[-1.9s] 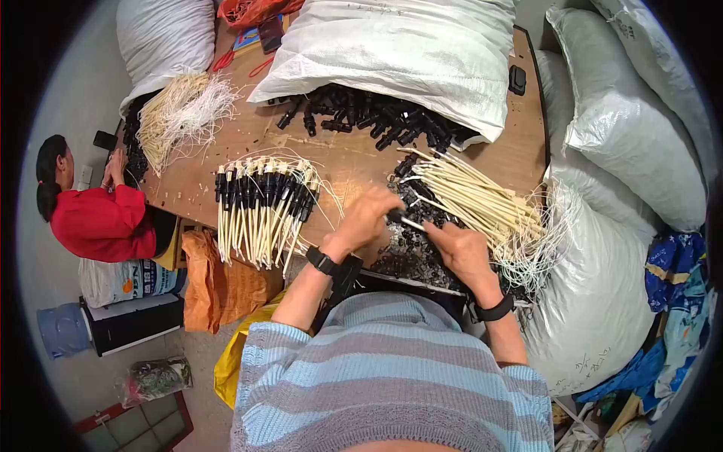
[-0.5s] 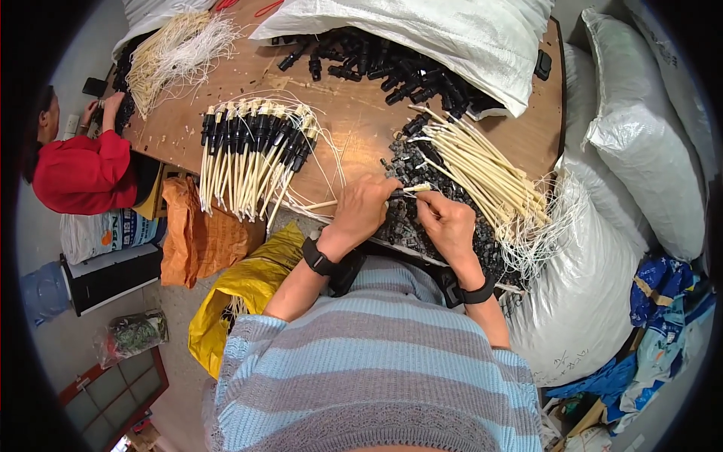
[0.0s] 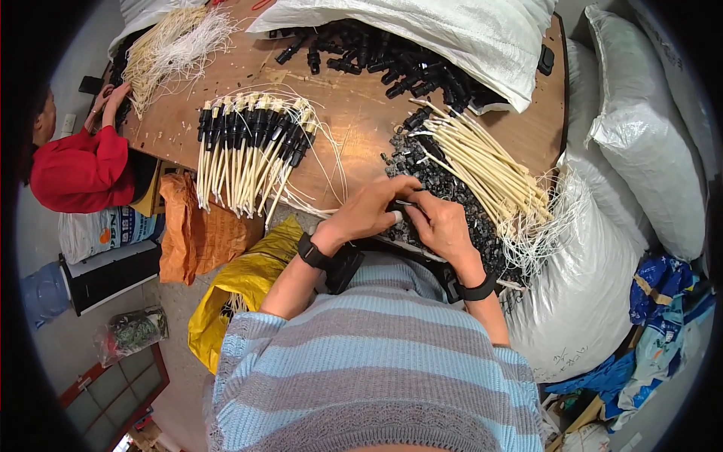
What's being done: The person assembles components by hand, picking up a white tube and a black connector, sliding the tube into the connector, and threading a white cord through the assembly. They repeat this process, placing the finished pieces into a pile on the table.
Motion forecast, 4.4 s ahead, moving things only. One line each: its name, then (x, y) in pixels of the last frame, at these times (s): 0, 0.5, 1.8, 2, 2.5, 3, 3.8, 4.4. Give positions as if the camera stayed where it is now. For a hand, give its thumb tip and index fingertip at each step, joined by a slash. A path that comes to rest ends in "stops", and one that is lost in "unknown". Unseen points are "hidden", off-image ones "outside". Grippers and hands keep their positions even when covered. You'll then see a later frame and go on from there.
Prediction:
cream tube with white cord: (378, 207) (392, 212) (392, 206) (370, 198) (368, 201) (259, 157) hidden hidden
black plastic connector: (400, 205) (404, 206) (418, 205) (405, 197) (404, 202) (276, 129) hidden hidden
cream tube with white cord: hidden hidden hidden hidden hidden hidden (451, 171) (399, 197)
black plastic connector: (417, 118) (417, 118) (417, 118) (417, 118) (417, 118) (417, 118) (386, 133) (429, 199)
left hand: (392, 211)/(415, 190) (382, 171)/(395, 156) (412, 213)/(429, 192) (401, 203)/(412, 187) (399, 205)/(409, 190) (283, 142)/(275, 119) (382, 138)/(392, 123) (411, 212)/(439, 211)
right hand: (409, 212)/(408, 203) (416, 201)/(415, 197) (450, 197)/(443, 188) (430, 210)/(422, 194) (415, 203)/(423, 198) (397, 211)/(401, 193) (464, 195)/(467, 188) (433, 202)/(438, 200)

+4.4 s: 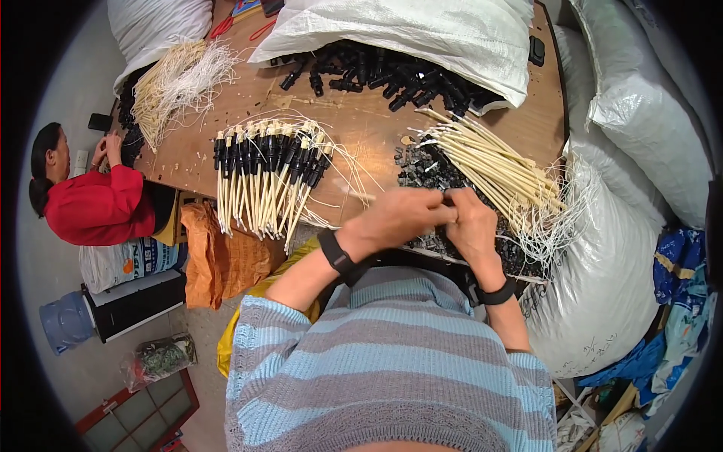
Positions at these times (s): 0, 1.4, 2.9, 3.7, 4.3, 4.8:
cream tube with white cord: (412, 205) (390, 214) (407, 216) (393, 205) (409, 212) (408, 209)
black plastic connector: (441, 203) (410, 213) (426, 215) stops
left hand: (425, 218)/(452, 213) (404, 219)/(424, 200) (383, 160)/(396, 149) (423, 197)/(429, 183) (388, 147)/(399, 135) (387, 155)/(397, 147)
right hand: (446, 206)/(451, 203) (422, 217)/(420, 209) (437, 210)/(438, 208) (434, 201)/(432, 203) (437, 206)/(438, 208) (440, 205)/(440, 210)

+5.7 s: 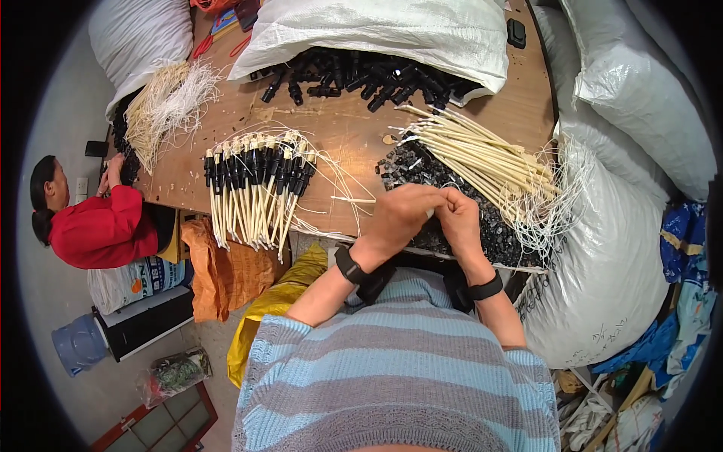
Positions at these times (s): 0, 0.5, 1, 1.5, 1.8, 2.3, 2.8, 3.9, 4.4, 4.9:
cream tube with white cord: (393, 202) (397, 200) (388, 202) (379, 208) (353, 199) hidden hidden hidden hidden hidden
black plastic connector: (433, 208) (421, 203) (420, 207) (418, 210) (382, 190) hidden hidden hidden hidden hidden
cream tube with white cord: hidden hidden hidden hidden hidden hidden (461, 167) (428, 203) (397, 205) (364, 195)
black plastic connector: hidden hidden hidden hidden hidden (405, 151) (405, 144) (400, 189) (414, 207) (374, 177)
left hand: (423, 202)/(437, 193) (415, 202)/(421, 190) (414, 207)/(425, 195) (409, 215)/(423, 201) (369, 193)/(373, 184) (386, 173)/(397, 159) (407, 154)/(405, 141) (384, 180)/(405, 180) (413, 212)/(430, 192) (382, 183)/(384, 181)
right hand: (430, 197)/(428, 200) (430, 200)/(431, 197) (439, 202)/(436, 198) (427, 214)/(436, 212) (424, 198)/(428, 190) (466, 192)/(470, 186) (484, 187)/(488, 186) (448, 214)/(444, 196) (437, 198)/(445, 200) (456, 193)/(456, 185)

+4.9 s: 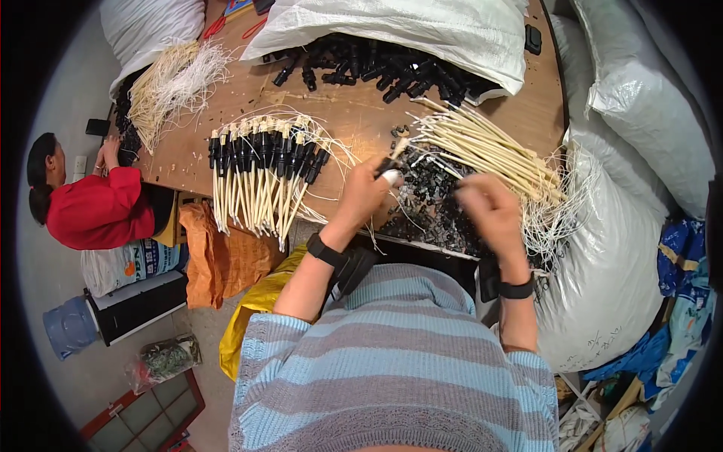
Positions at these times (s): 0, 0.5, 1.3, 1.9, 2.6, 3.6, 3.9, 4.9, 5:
cream tube with white cord: (373, 186) (390, 198) (372, 200) (371, 201) (373, 202) (385, 200) (387, 212) (403, 209) (403, 205)
black plastic connector: (385, 168) (414, 183) (412, 198) (413, 199) (414, 204) (417, 201) (415, 208) (425, 208) (426, 202)
left hand: (392, 175)/(395, 173) (423, 195)/(426, 183) (396, 201)/(413, 186) (394, 203)/(412, 189) (395, 210)/(415, 193) (409, 201)/(416, 190) (409, 201)/(418, 197) (380, 177)/(391, 166) (408, 194)/(420, 182)
right hand: (468, 190)/(469, 182) (419, 214)/(429, 207) (429, 205)/(429, 201) (435, 207)/(431, 200) (435, 212)/(428, 202) (427, 204)/(427, 198) (420, 213)/(418, 208) (436, 201)/(436, 201) (435, 199)/(433, 197)

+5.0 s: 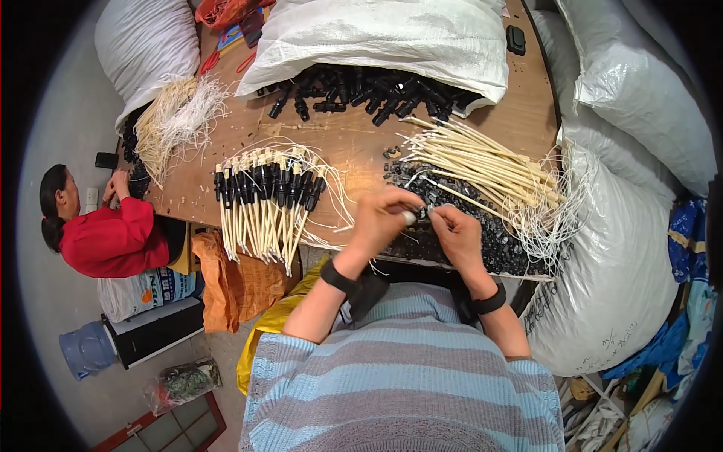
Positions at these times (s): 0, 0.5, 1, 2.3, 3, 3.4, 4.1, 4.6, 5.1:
cream tube with white cord: (401, 224) (393, 219) (400, 211) (256, 204) hidden hidden hidden hidden hidden
black plastic connector: (423, 219) (422, 216) (416, 215) (264, 176) hidden hidden hidden hidden hidden
cream tube with white cord: (465, 199) (465, 199) (465, 199) (465, 199) (463, 192) (430, 212) (381, 202) (374, 214) (386, 228)
black plastic connector: hidden hidden hidden hidden (374, 147) (403, 194) (392, 187) (400, 206) (409, 226)
left hand: (405, 213)/(415, 201) (413, 216)/(421, 207) (405, 209)/(412, 199) (277, 181)/(267, 160) (371, 153)/(368, 145) (390, 190)/(403, 182) (396, 203)/(396, 197) (384, 216)/(400, 195) (396, 232)/(417, 214)
right hand: (432, 216)/(431, 214) (429, 214)/(430, 215) (433, 216)/(441, 211) (408, 226)/(408, 208) (467, 202)/(470, 194) (438, 221)/(435, 206) (429, 228)/(425, 212) (433, 213)/(430, 208) (419, 230)/(418, 223)

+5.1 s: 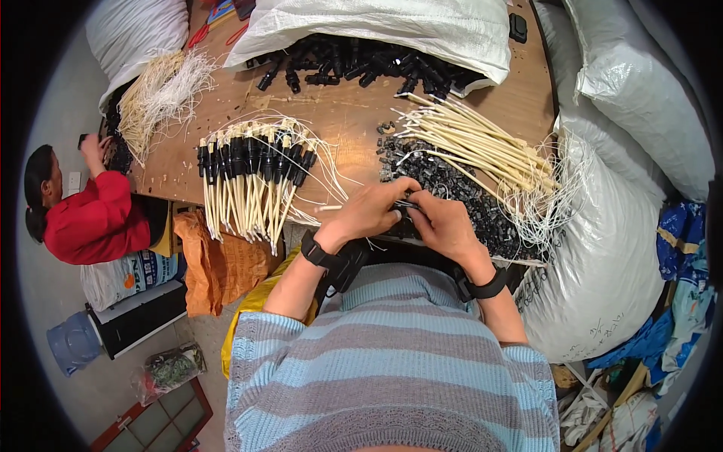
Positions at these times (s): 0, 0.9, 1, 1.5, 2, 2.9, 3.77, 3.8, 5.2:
cream tube with white cord: (378, 206) (404, 210) (401, 204) (397, 192) (401, 183) (243, 187) hidden hidden hidden
black plastic connector: (402, 205) (419, 203) (422, 197) (420, 183) (420, 189) (257, 152) hidden hidden hidden
cream tube with white cord: hidden hidden hidden hidden hidden hidden (465, 174) (467, 176) (443, 200)
handful of black connectors: hidden hidden hidden hidden hidden hidden (372, 105) (372, 106) (355, 102)
black plastic connector: hidden hidden hidden hidden hidden hidden (384, 127) (384, 126) (400, 181)
left hand: (388, 211)/(411, 193) (389, 165)/(397, 151) (412, 183)/(424, 171) (415, 182)/(420, 170) (410, 194)/(427, 174) (263, 158)/(250, 139) (362, 124)/(373, 88) (362, 126)/(374, 93) (396, 177)/(408, 170)
right hand: (413, 210)/(413, 202) (429, 188)/(428, 193) (428, 185)/(427, 188) (427, 181)/(429, 179) (438, 193)/(429, 188) (416, 180)/(422, 166) (474, 191)/(477, 178) (477, 190)/(480, 178) (448, 201)/(453, 176)

